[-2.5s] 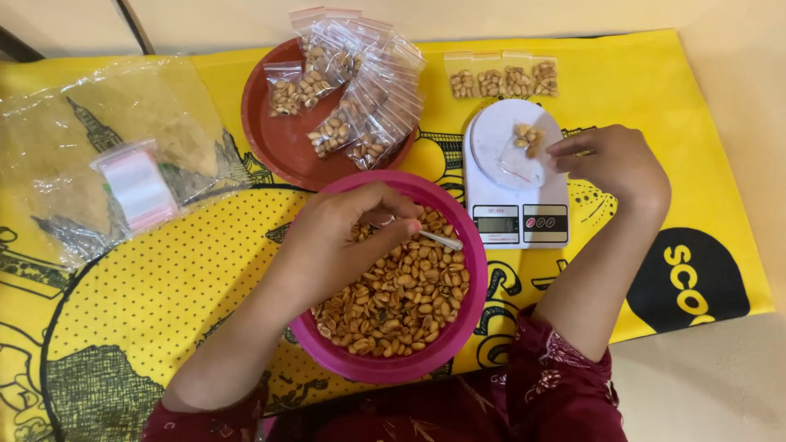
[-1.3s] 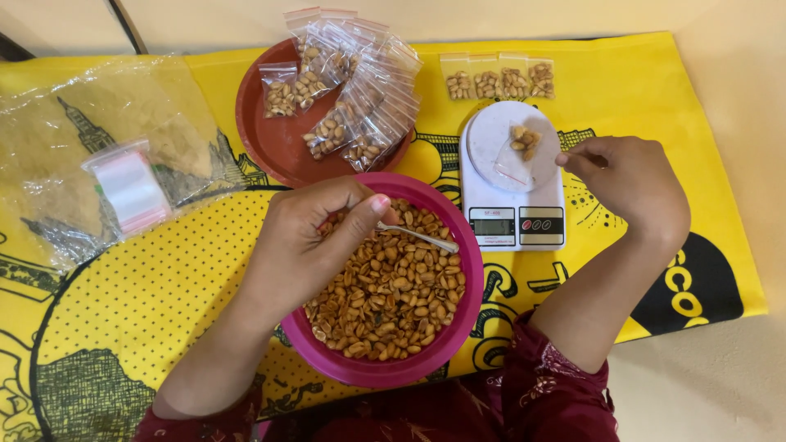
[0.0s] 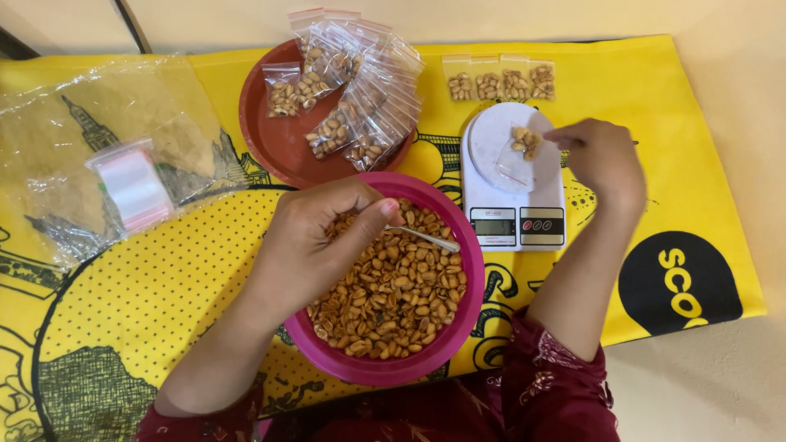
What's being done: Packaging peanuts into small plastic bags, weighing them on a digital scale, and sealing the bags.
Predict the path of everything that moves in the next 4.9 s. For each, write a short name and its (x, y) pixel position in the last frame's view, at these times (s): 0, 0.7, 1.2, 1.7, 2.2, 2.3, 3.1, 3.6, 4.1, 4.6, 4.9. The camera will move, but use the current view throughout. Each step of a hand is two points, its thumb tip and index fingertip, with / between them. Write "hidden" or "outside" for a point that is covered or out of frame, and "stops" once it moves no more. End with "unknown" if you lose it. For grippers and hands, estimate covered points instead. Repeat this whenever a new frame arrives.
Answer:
left hand: (394, 208)/(399, 222) (398, 210)/(400, 226) (403, 214)/(397, 229) (402, 215)/(395, 233) (402, 215)/(397, 230) (401, 217)/(395, 232) (403, 219)/(391, 235) (399, 218)/(389, 234) (400, 218)/(394, 231) (392, 217)/(389, 226) (382, 219)/(376, 235)
right hand: (587, 146)/(547, 140) (567, 149)/(525, 144) (569, 153)/(524, 152) (526, 159)/(518, 158) (522, 147)/(517, 147) (523, 143)/(514, 144) (546, 141)/(523, 144) (567, 148)/(556, 141) (568, 155)/(566, 140) (573, 152)/(572, 131) (635, 181)/(642, 179)

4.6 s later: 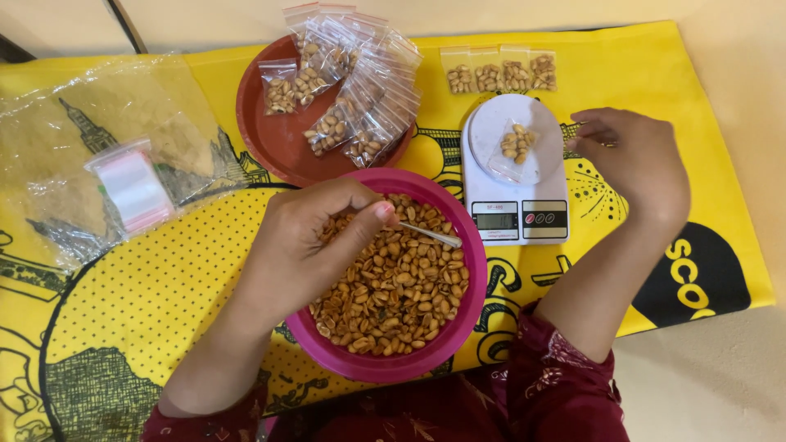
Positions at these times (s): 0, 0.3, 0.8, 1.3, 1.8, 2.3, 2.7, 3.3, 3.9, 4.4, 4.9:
small clear zip bag of peanuts: (513, 150) (513, 150) (511, 144) (514, 155) (517, 160) (461, 194) (393, 195) (386, 195) (396, 195) (390, 172) (388, 171)
left hand: (390, 212)/(387, 222) (380, 215)/(374, 230) (366, 222)/(372, 228) (367, 218)/(373, 227) (365, 219)/(369, 230) (412, 228)/(405, 198) (394, 204)/(411, 182) (376, 188)/(398, 168) (374, 190)/(387, 172) (365, 175)/(372, 158) (363, 177)/(367, 157)
right hand: (575, 142)/(574, 121) (638, 170)/(645, 168) (495, 183)/(497, 160) (484, 196)/(505, 172) (515, 194)/(512, 180) (496, 171)/(487, 170) (404, 162)/(410, 100) (394, 181)/(387, 155) (403, 181)/(404, 179) (400, 175)/(398, 160) (400, 170)/(406, 146)

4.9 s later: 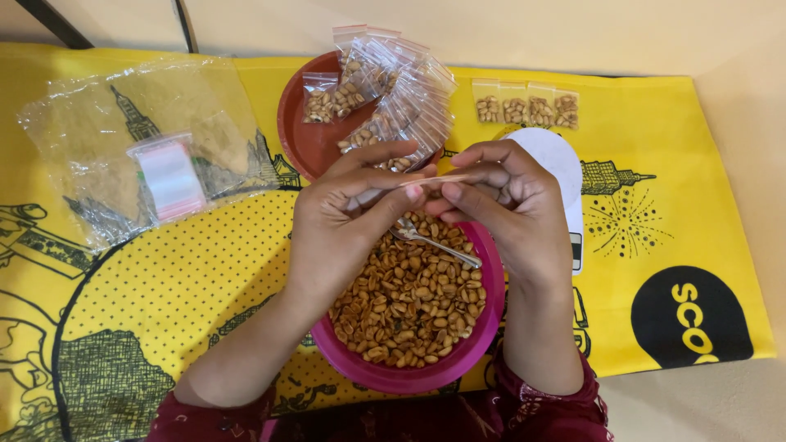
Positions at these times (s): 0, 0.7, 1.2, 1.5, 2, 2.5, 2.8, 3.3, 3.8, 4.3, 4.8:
small clear zip bag of peanuts: (432, 188) (435, 186) (432, 201) (431, 202) (429, 197) (421, 194) (413, 206) (421, 219) (432, 222) (434, 220) (514, 210)
left hand: (418, 191)/(424, 173) (421, 200)/(396, 167) (426, 205)/(401, 160) (427, 210)/(404, 147) (422, 203)/(391, 140) (426, 208)/(390, 128) (427, 210)/(388, 136) (420, 211)/(368, 136) (414, 207)/(354, 131) (412, 205)/(349, 127) (399, 208)/(358, 122)
right hand: (448, 188)/(455, 166) (448, 205)/(456, 170) (443, 213)/(444, 193) (442, 207)/(445, 192) (441, 198)/(443, 193) (451, 192)/(434, 184) (439, 210)/(433, 196) (451, 209)/(446, 208) (464, 206)/(460, 204) (469, 203)/(466, 198) (501, 220)/(498, 197)

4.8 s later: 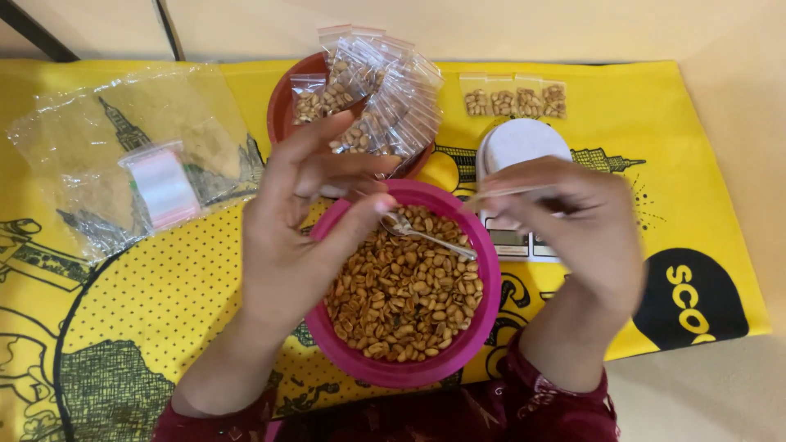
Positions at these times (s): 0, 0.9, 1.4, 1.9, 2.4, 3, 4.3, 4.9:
small clear zip bag of peanuts: (506, 200) (542, 175) (542, 175) (542, 175) (542, 175) (544, 175) (451, 371) (446, 363)
left hand: (390, 202)/(344, 118) (292, 157)/(298, 153) (233, 184)/(244, 206) (228, 184)/(241, 203) (228, 184)/(239, 202) (215, 185)/(229, 199) (455, 391)/(462, 383) (438, 371)/(435, 385)
right hand: (492, 210)/(488, 187) (664, 159)/(657, 145) (627, 174)/(624, 163) (623, 174)/(616, 163) (609, 184)/(614, 164) (562, 196)/(562, 192) (457, 396)/(474, 377) (457, 360)/(469, 359)

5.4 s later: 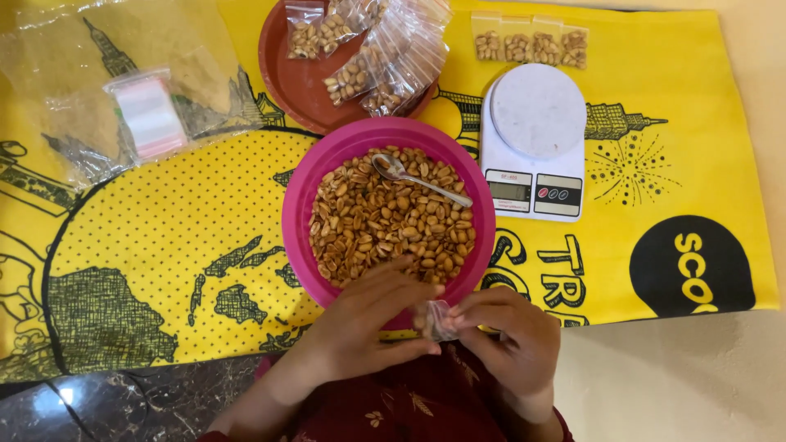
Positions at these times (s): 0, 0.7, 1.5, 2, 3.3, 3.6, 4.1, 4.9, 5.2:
small clear zip bag of peanuts: (436, 319) (416, 303) (366, 255) (365, 253) (361, 253) (362, 254) (365, 253) (365, 256) (373, 259)
small metal spoon: (421, 180) (421, 180) (451, 182) (468, 183) (465, 213) (458, 203) (470, 195) (480, 196) (479, 199)
left hand: (440, 351)/(444, 295) (423, 305)/(433, 305) (326, 224)/(386, 211) (323, 223)/(380, 210) (321, 229)/(370, 208) (319, 226)/(374, 211) (327, 224)/(375, 215) (332, 223)/(378, 215) (347, 223)/(391, 222)
right hand: (452, 324)/(457, 320) (452, 283)/(443, 280) (470, 194)/(481, 195) (495, 190)/(504, 194) (482, 223)/(478, 218) (484, 202)/(476, 200) (506, 184)/(497, 179) (526, 182)/(515, 174) (538, 184)/(530, 177)

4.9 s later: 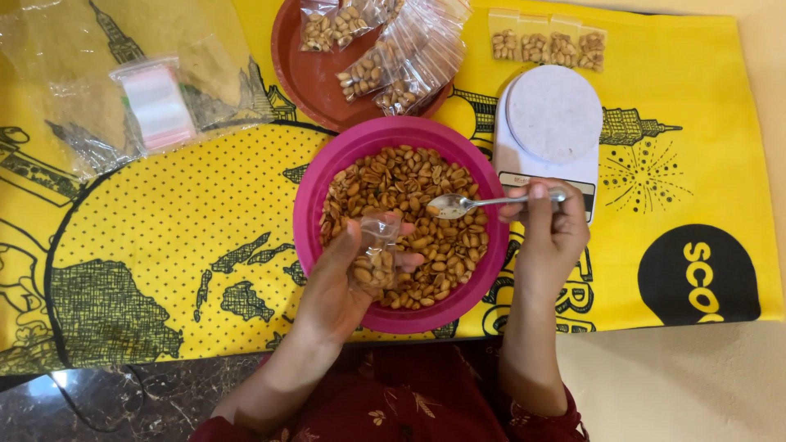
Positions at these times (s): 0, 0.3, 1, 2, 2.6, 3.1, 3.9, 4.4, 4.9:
small clear zip bag of peanuts: (375, 257) (383, 260) (387, 274) (388, 272) (411, 273) (439, 305) (441, 280) (441, 280) (446, 287)
small metal spoon: (496, 201) (498, 206) (443, 239) (481, 200) (460, 211) stops
left hand: (346, 225)/(392, 217) (361, 225)/(405, 225) (367, 231)/(425, 248) (397, 269)/(427, 246) (404, 261)/(433, 246) (429, 294)/(446, 275) (430, 275)/(436, 256) (434, 280)/(441, 263) (442, 287)/(447, 275)
right hand: (543, 189)/(533, 180) (559, 194)/(550, 186) (479, 234)/(475, 223) (525, 194)/(526, 184) (460, 257)/(464, 243) (448, 294)/(447, 284) (447, 282)/(457, 260) (451, 282)/(455, 265) (450, 286)/(457, 274)

